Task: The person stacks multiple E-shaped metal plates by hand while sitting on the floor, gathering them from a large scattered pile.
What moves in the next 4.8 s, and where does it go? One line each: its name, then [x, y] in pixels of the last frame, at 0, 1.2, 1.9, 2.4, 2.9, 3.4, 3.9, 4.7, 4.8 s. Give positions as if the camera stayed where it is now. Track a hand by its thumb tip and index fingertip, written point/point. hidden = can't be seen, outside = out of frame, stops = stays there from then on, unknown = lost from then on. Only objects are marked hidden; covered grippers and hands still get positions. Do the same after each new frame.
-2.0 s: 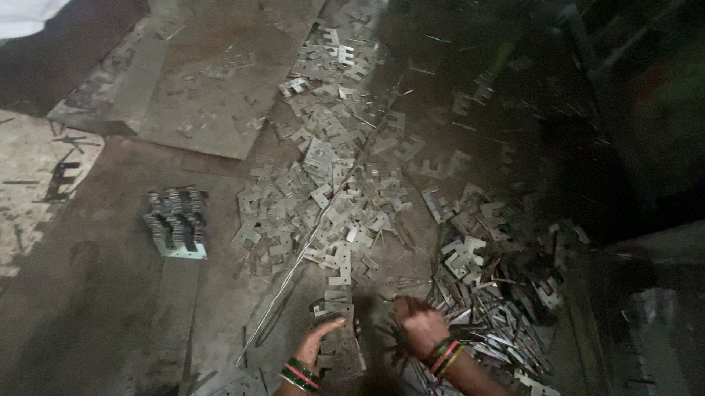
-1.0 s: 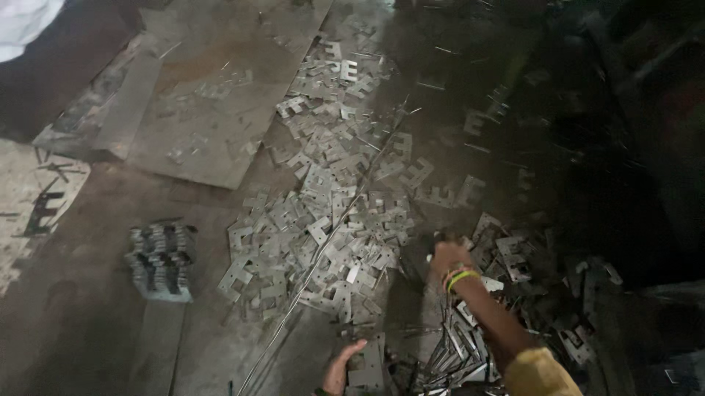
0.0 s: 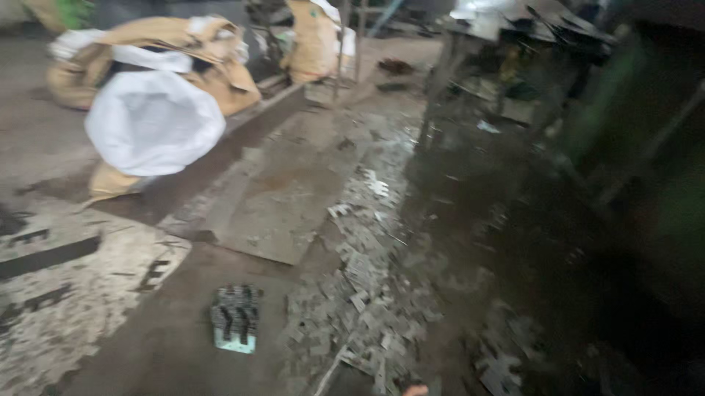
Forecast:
left hand: [422, 369]/[438, 376] [391, 384]/outside outside outside outside outside outside outside outside
right hand: [466, 363]/[471, 360] outside outside outside outside/[525, 385] outside [513, 395]/[515, 386] outside/[490, 392] outside/[498, 377]

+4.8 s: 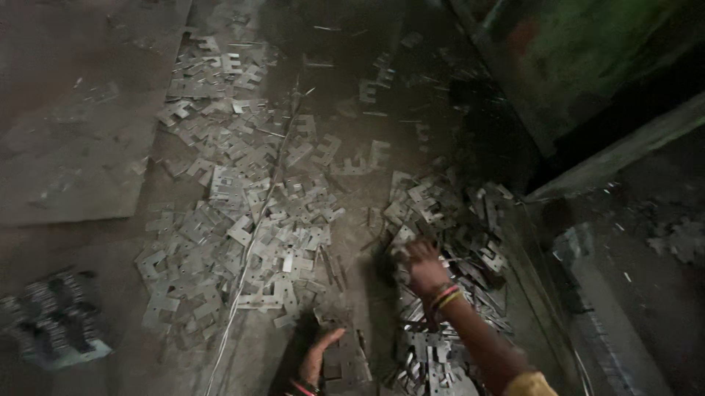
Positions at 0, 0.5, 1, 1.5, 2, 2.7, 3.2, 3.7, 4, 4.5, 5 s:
stack of E-shaped metal plates: [345, 354] [345, 346] [359, 348] [347, 345] [350, 350] [343, 354] [334, 354] [303, 352] [309, 353] [338, 358] [338, 353]
left hand: [330, 330]/[345, 327] [334, 330]/[342, 324] [341, 341]/[350, 323] [341, 329]/[348, 314] [339, 346]/[344, 327] [329, 332]/[338, 328] [320, 343]/[325, 332] [286, 324]/[300, 324] [291, 326]/[301, 322] [321, 332]/[332, 324] [307, 331]/[326, 320]
right hand: [411, 270]/[395, 253] [429, 275]/[412, 264] [423, 254]/[432, 231] [423, 218]/[433, 212] [437, 259]/[432, 241] [390, 349]/[372, 336] [391, 278]/[377, 258] [371, 376]/[375, 375] [412, 381]/[396, 381] [359, 345]/[326, 350] [367, 310]/[365, 286]

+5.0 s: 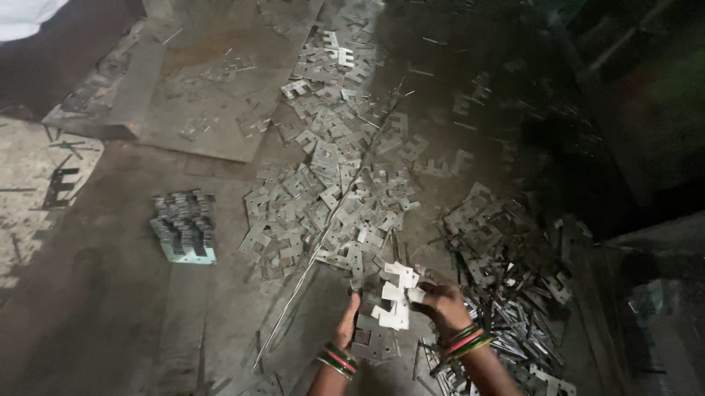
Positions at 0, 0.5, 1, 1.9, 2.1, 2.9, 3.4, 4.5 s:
stack of E-shaped metal plates: [380, 324] [373, 320] [366, 321] [380, 328] [388, 323] [403, 313] [407, 318] [417, 324]
left hand: [355, 298]/[373, 294] [378, 316]/[376, 290] [371, 314]/[378, 314] [365, 301]/[372, 293] [358, 289]/[373, 278] [369, 279]/[387, 268] [378, 281]/[393, 271] [390, 301]/[397, 287]
right hand: [417, 293]/[417, 272] [399, 318]/[414, 287] [383, 319]/[391, 298] [394, 345]/[396, 305] [406, 338]/[417, 300] [409, 337]/[432, 292] [410, 352]/[421, 305] [409, 348]/[439, 298]

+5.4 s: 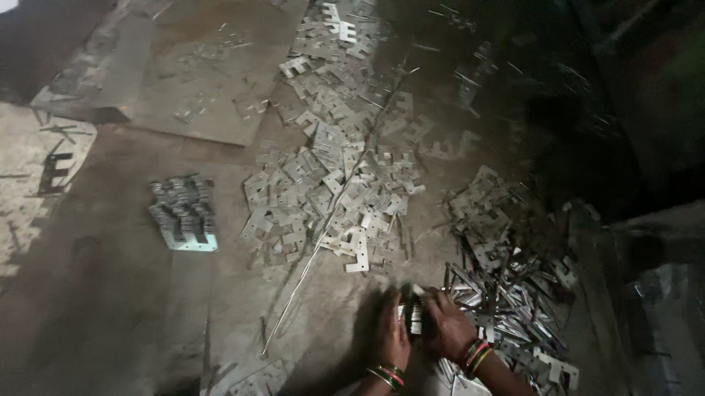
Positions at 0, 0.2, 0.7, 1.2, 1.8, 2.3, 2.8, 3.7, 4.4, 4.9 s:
stack of E-shaped metal plates: [412, 316] [408, 317] [221, 286] [163, 247] [175, 230] stops
stack of E-shaped metal plates: hidden hidden hidden hidden hidden hidden hidden [435, 209] [426, 252] [424, 255]
left hand: [402, 317]/[396, 293] [391, 313]/[386, 286] [205, 280]/[200, 264] [138, 252]/[127, 246] [191, 250]/[184, 247] [408, 272]/[403, 267] [439, 222]/[431, 214] [432, 227]/[422, 213] [422, 254]/[417, 245] [424, 258]/[417, 247]
right hand: [425, 343]/[428, 291] [418, 338]/[409, 303] [240, 307]/[231, 264] [182, 268]/[164, 234] [394, 230]/[382, 214] [469, 261]/[476, 256] [466, 268]/[464, 258] [485, 265]/[485, 246] [544, 259]/[545, 271] [499, 278]/[499, 277]

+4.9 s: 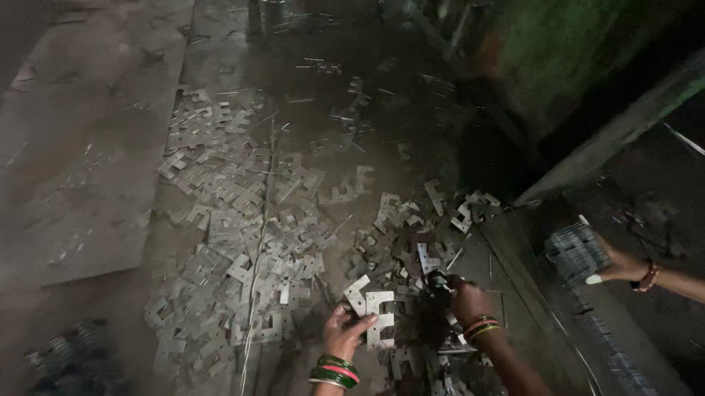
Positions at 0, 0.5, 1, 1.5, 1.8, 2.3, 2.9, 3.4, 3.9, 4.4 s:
stack of E-shaped metal plates: [373, 312] [374, 325] [378, 332] [371, 334] [374, 343] [374, 333] [363, 361] [363, 366] [359, 369] [371, 375]
left hand: [373, 317]/[364, 305] [365, 329]/[353, 319] [355, 329]/[355, 329] [359, 337]/[357, 337] [361, 337]/[357, 342] [334, 325]/[332, 325] [349, 341]/[369, 346] [327, 344]/[362, 337] [330, 344]/[357, 348] [366, 349]/[372, 345]
right hand: [459, 296]/[460, 294] [400, 335]/[395, 319] [407, 342]/[411, 322] [400, 345]/[399, 320] [397, 354]/[389, 338] [416, 355]/[413, 341] [412, 334]/[406, 322] [462, 321]/[458, 304] [464, 315]/[465, 307] [454, 345]/[446, 326]

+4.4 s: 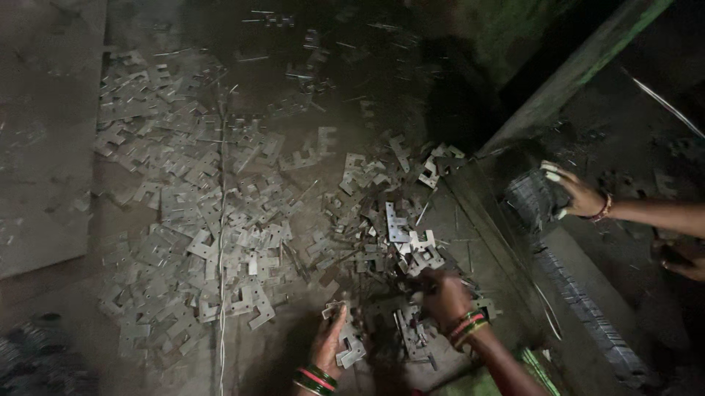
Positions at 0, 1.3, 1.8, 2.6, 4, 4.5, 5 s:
stack of E-shaped metal plates: [346, 334] [353, 333] [360, 329] [363, 336] [350, 323] stops
left hand: [339, 311]/[346, 307] [352, 311]/[359, 318] [345, 302]/[360, 306] [341, 306]/[353, 301] [328, 297]/[354, 301] stops
right hand: [423, 297]/[415, 280] [441, 290]/[432, 269] [428, 250]/[425, 236] [404, 354]/[396, 328] [413, 258]/[414, 249] [411, 262]/[410, 236] [433, 257]/[432, 252]

